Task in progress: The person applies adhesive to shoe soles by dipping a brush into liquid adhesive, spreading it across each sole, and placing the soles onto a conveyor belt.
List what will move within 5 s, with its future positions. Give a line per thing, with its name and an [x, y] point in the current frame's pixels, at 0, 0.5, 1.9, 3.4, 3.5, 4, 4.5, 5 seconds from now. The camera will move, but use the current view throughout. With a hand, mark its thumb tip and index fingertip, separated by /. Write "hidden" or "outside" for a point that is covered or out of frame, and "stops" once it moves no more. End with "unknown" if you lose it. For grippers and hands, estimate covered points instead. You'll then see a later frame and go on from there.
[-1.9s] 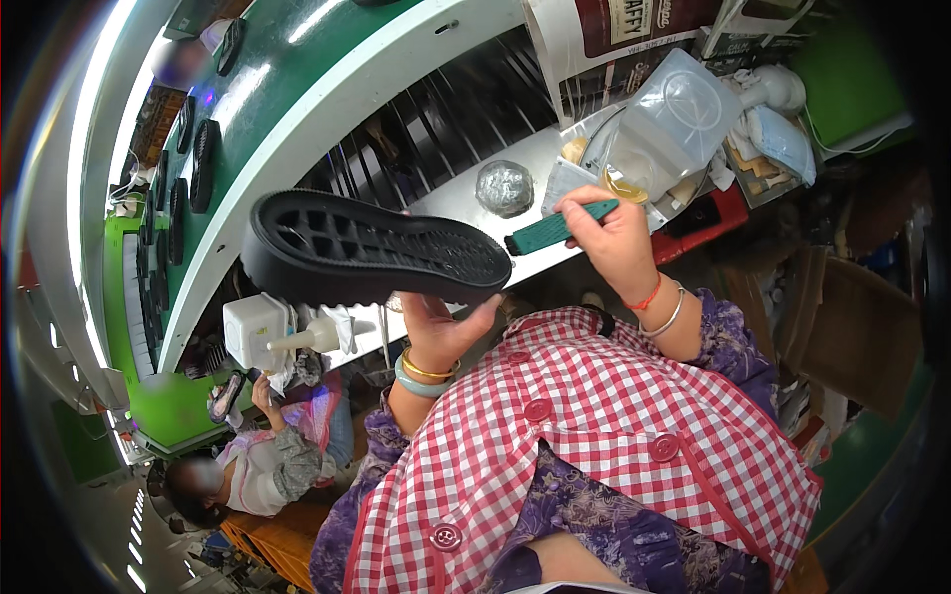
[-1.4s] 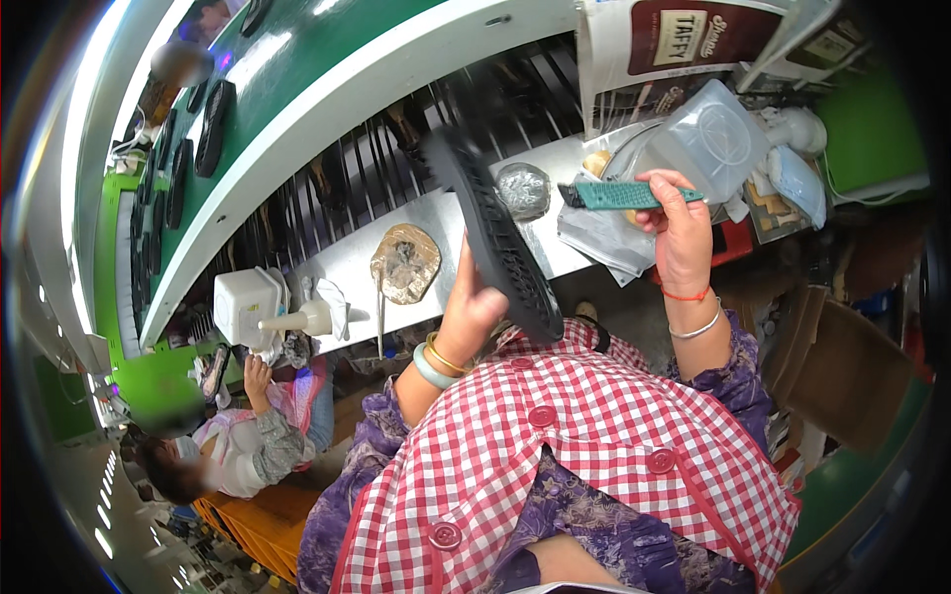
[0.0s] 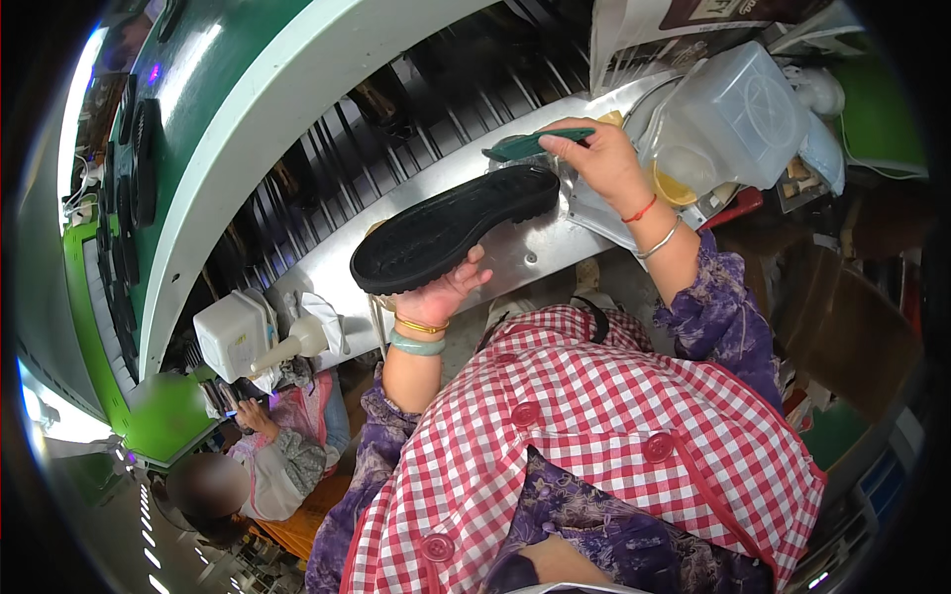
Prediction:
black rubber shoe sole: [453, 226] [461, 236] [495, 224] [240, 11] stops
black rubber shoe sole: hidden hidden hidden [154, 122] [149, 129] [192, 228] [475, 215] [484, 226]
green glue brush: [535, 144] [571, 144] [561, 182] [675, 179] [674, 179] [670, 151] [642, 156] [637, 161]
left hand: [399, 238]/[456, 220] [400, 244]/[475, 224] [494, 273]/[479, 212] [171, 141]/[151, 171] [165, 147]/[147, 176] [226, 298]/[230, 217] [439, 255]/[472, 210] [453, 242]/[478, 215]
right hand: [537, 148]/[535, 142] [577, 144]/[576, 145] [561, 173]/[558, 170] [714, 185]/[691, 173] [713, 184]/[690, 171] [693, 151]/[685, 143] [653, 151]/[652, 146] [652, 156]/[647, 151]

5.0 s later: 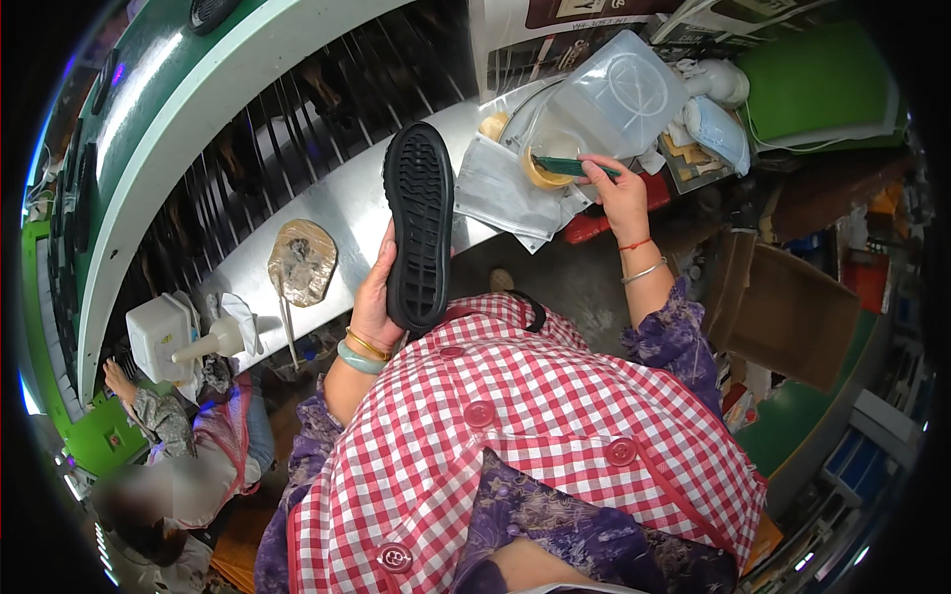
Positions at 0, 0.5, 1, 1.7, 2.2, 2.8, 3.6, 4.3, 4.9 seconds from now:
black rubber shoe sole: [419, 226] [420, 215] [403, 202] [441, 218] [462, 272] [432, 227] [399, 223] [427, 194] [421, 192]
green glue brush: [574, 168] [481, 182] [448, 225] [439, 264] [420, 266] [563, 190] [578, 173] [472, 177] [437, 254]
left hand: [388, 240]/[413, 215] [339, 240]/[413, 211] [330, 232]/[401, 195] [349, 217]/[433, 200] [372, 198]/[463, 229] [371, 211]/[421, 207] [347, 247]/[397, 230] [359, 233]/[433, 208] [348, 225]/[420, 204]
right hand: [589, 163]/[583, 159] [515, 157]/[493, 159] [469, 206]/[454, 205] [445, 233]/[434, 241] [408, 250]/[413, 253] [589, 165]/[575, 170] [595, 166]/[586, 164] [505, 161]/[481, 158] [459, 232]/[439, 233]

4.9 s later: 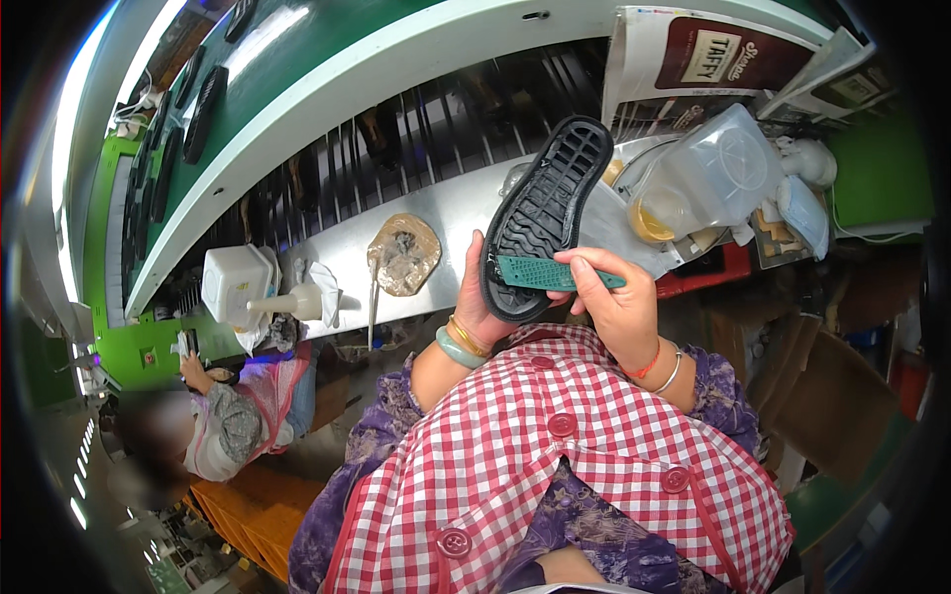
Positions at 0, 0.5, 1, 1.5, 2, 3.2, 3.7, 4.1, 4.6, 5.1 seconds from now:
black rubber shoe sole: [544, 217] [561, 247] [562, 289] [544, 287] [534, 216] [440, 250] [508, 218] [514, 259] [505, 255] [510, 239]
green glue brush: [554, 275] [537, 287] [556, 280] [625, 259] [536, 285] [611, 239] [638, 225] [559, 204] [539, 205] [590, 189]
left hand: [470, 229]/[539, 228] [478, 227]/[554, 230] [506, 235]/[563, 255] [486, 224]/[539, 249] [476, 202]/[538, 196] [532, 304]/[512, 221] [542, 295]/[529, 232] [464, 248]/[532, 247] [461, 243]/[526, 241] [450, 236]/[515, 236]
right hand: [579, 260]/[559, 257] [557, 264]/[539, 270] [555, 258]/[553, 266] [629, 235]/[626, 240] [552, 292]/[544, 272] [623, 222]/[611, 223] [662, 209]/[648, 210] [587, 202]/[571, 190] [551, 208]/[543, 197] [598, 192]/[594, 185]

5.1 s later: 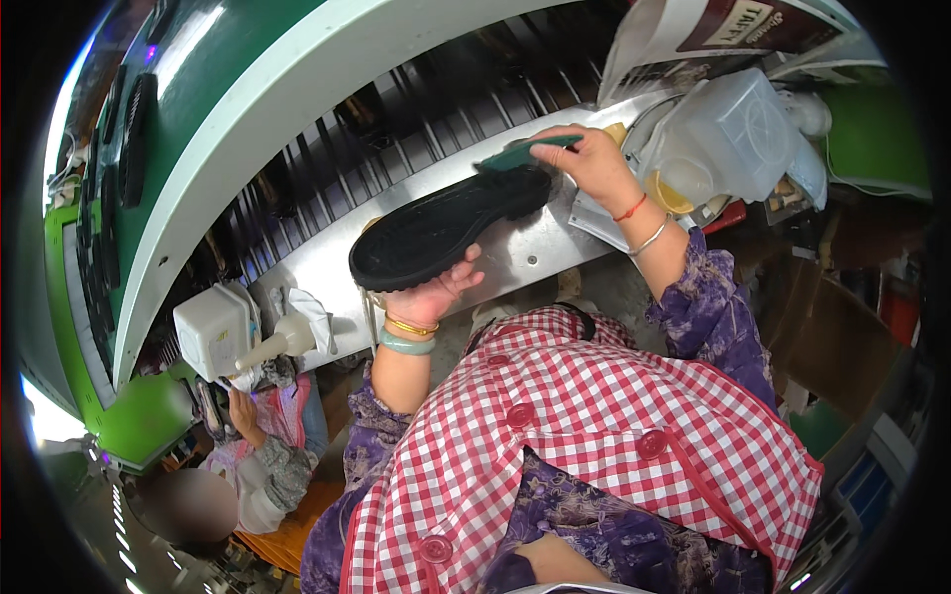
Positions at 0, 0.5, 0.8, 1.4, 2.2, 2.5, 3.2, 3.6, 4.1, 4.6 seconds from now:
black rubber shoe sole: [449, 226] [456, 235] [514, 248] [520, 244] [484, 221] [299, 124] [242, 28] stops
green glue brush: [526, 153] [568, 158] [577, 154] [565, 185] [589, 219] [623, 208] [546, 234] [552, 230] [601, 166] [588, 163]
left hand: [390, 235]/[456, 220] [402, 239]/[478, 225] [475, 263]/[513, 240] [511, 276]/[510, 232] [460, 242]/[478, 223] [217, 186]/[298, 109] [463, 277]/[460, 256] [482, 276]/[490, 277] [491, 267]/[503, 268] [477, 273]/[488, 268]
right hand: [535, 155]/[531, 148] [578, 151]/[576, 150] [584, 148]/[578, 141] [564, 177]/[561, 178] [599, 212]/[595, 209] [641, 207]/[631, 197] [549, 241]/[552, 224] [564, 237]/[565, 223] [613, 163]/[611, 159] [594, 158]/[598, 152]

